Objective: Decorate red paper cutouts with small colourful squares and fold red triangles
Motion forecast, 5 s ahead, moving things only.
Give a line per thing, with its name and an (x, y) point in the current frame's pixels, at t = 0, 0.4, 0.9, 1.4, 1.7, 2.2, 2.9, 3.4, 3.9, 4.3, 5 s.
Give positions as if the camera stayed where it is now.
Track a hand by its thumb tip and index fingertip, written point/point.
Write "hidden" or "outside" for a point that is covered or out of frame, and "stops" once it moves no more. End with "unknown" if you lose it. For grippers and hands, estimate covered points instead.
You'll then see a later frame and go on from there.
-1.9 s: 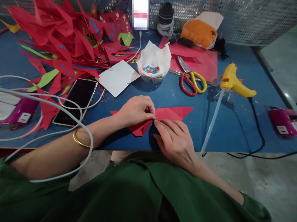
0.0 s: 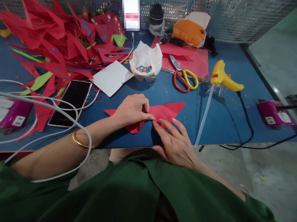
folded red paper triangle: (155, 112) (155, 112) (155, 113) (154, 114) (154, 113) (143, 116) (144, 115) (147, 115) (149, 111) (150, 112) (140, 98)
left hand: (153, 117)/(146, 113) (153, 118)/(145, 113) (152, 118)/(145, 113) (153, 118)/(146, 113) (152, 114)/(146, 112) (140, 137)/(142, 126) (140, 141)/(143, 129) (139, 138)/(143, 130) (142, 122)/(144, 115) (153, 120)/(147, 111) (155, 97)/(152, 85)
right hand: (153, 145)/(153, 125) (159, 144)/(158, 127) (159, 147)/(159, 127) (158, 148)/(158, 126) (147, 148)/(152, 123) (140, 149)/(142, 124) (140, 146)/(145, 119) (156, 131)/(157, 117) (161, 120)/(159, 110) (164, 118)/(158, 109) (154, 93)/(156, 86)

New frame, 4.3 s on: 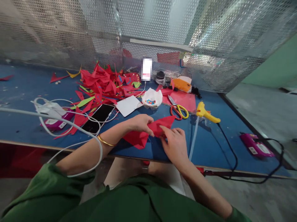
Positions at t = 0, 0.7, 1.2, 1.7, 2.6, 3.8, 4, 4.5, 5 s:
folded red paper triangle: (153, 129) (148, 118) (166, 94) (152, 102) (154, 111) (158, 121) (158, 118) (156, 122) (155, 121)
yellow hot glue gun: (204, 112) (204, 112) (204, 112) (204, 112) (204, 112) (204, 112) (204, 112) (202, 110) (192, 111)
left hand: (155, 136)/(151, 128) (157, 118)/(156, 111) (160, 116)/(154, 126) (154, 108)/(153, 105) (154, 110)/(152, 111) (157, 112)/(157, 113) (156, 112)/(156, 113) (156, 114)/(157, 115) (152, 114)/(155, 113)
right hand: (163, 134)/(159, 127) (157, 115)/(158, 112) (174, 99)/(178, 99) (158, 111)/(159, 109) (176, 99)/(170, 103) (163, 111)/(164, 112) (185, 114)/(185, 113) (208, 117)/(205, 113) unknown

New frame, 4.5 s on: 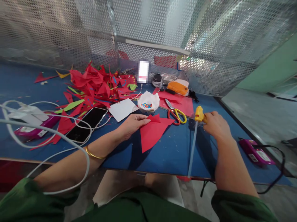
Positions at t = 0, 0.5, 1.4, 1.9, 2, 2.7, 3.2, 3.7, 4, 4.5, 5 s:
folded red paper triangle: (153, 129) (151, 127) (146, 128) (147, 131) stops
yellow hot glue gun: (200, 115) (190, 115) (150, 115) (151, 117) (152, 117) (154, 119) (156, 120) (156, 121) stops
left hand: (153, 121)/(154, 121) (148, 120)/(152, 119) (145, 115)/(148, 113) (146, 117)/(150, 116) stops

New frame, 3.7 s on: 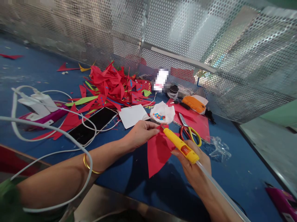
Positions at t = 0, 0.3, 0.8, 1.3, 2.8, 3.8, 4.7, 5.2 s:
folded red paper triangle: (158, 149) (158, 149) (158, 149) (158, 148) (161, 139) (169, 146) (171, 146) (169, 148)
yellow hot glue gun: (181, 146) (182, 146) (182, 146) (181, 146) (232, 148) stops
left hand: (160, 132)/(165, 132) (160, 132)/(164, 132) (161, 131)/(165, 132) (160, 130)/(165, 131) (160, 126)/(167, 124) (169, 137)/(162, 140) (170, 149)/(166, 146) (172, 136)/(165, 144)
right hand: (174, 149)/(179, 151) (174, 149)/(179, 151) (175, 149)/(181, 152) (176, 148)/(181, 152) (203, 134)/(195, 131) (176, 134)/(180, 128) (171, 137)/(175, 135) (172, 136)/(176, 132)

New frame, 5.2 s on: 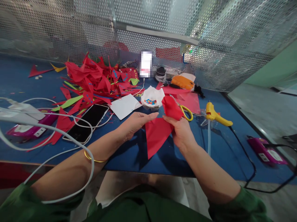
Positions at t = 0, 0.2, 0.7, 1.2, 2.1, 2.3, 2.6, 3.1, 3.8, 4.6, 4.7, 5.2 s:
folded red paper triangle: (161, 127) (161, 127) (161, 127) (163, 126) (162, 128) (162, 128) (162, 128) (161, 127) (161, 127) (153, 121) (151, 122) (153, 131)
left hand: (161, 115)/(158, 124) (161, 117)/(156, 123) (163, 126)/(159, 127) (163, 125)/(160, 127) (163, 121)/(160, 126) (164, 125)/(160, 126) (163, 128)/(159, 127) (159, 116)/(155, 123) (163, 126)/(160, 127) (155, 114)/(150, 120) (154, 115)/(147, 122) (155, 120)/(148, 128)
right hand: (162, 116)/(166, 112) (161, 116)/(166, 114) (161, 117)/(165, 115) (161, 117)/(165, 115) (162, 116)/(165, 114) (162, 116)/(165, 114) (162, 117)/(165, 115) (163, 116)/(166, 113) (162, 117)/(165, 115) (158, 138)/(159, 138) (171, 133)/(169, 135) (182, 151)/(177, 147)

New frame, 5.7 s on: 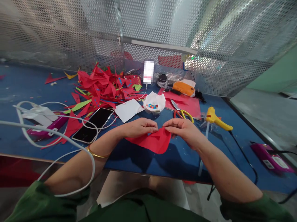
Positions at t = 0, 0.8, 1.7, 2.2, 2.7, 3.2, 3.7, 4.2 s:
folded red paper triangle: (155, 141) (165, 132) (160, 129) (156, 130) (158, 132) (161, 137) stops
yellow hot glue gun: (214, 118) (213, 116) (200, 112) (186, 127) (180, 131) stops
left hand: (160, 130)/(154, 136) (162, 124)/(162, 124) (158, 122)/(158, 125) stops
right hand: (163, 128)/(162, 127) (219, 123)/(216, 117) (194, 116)/(187, 115) (178, 132)/(178, 132) (173, 133)/(176, 135) stops

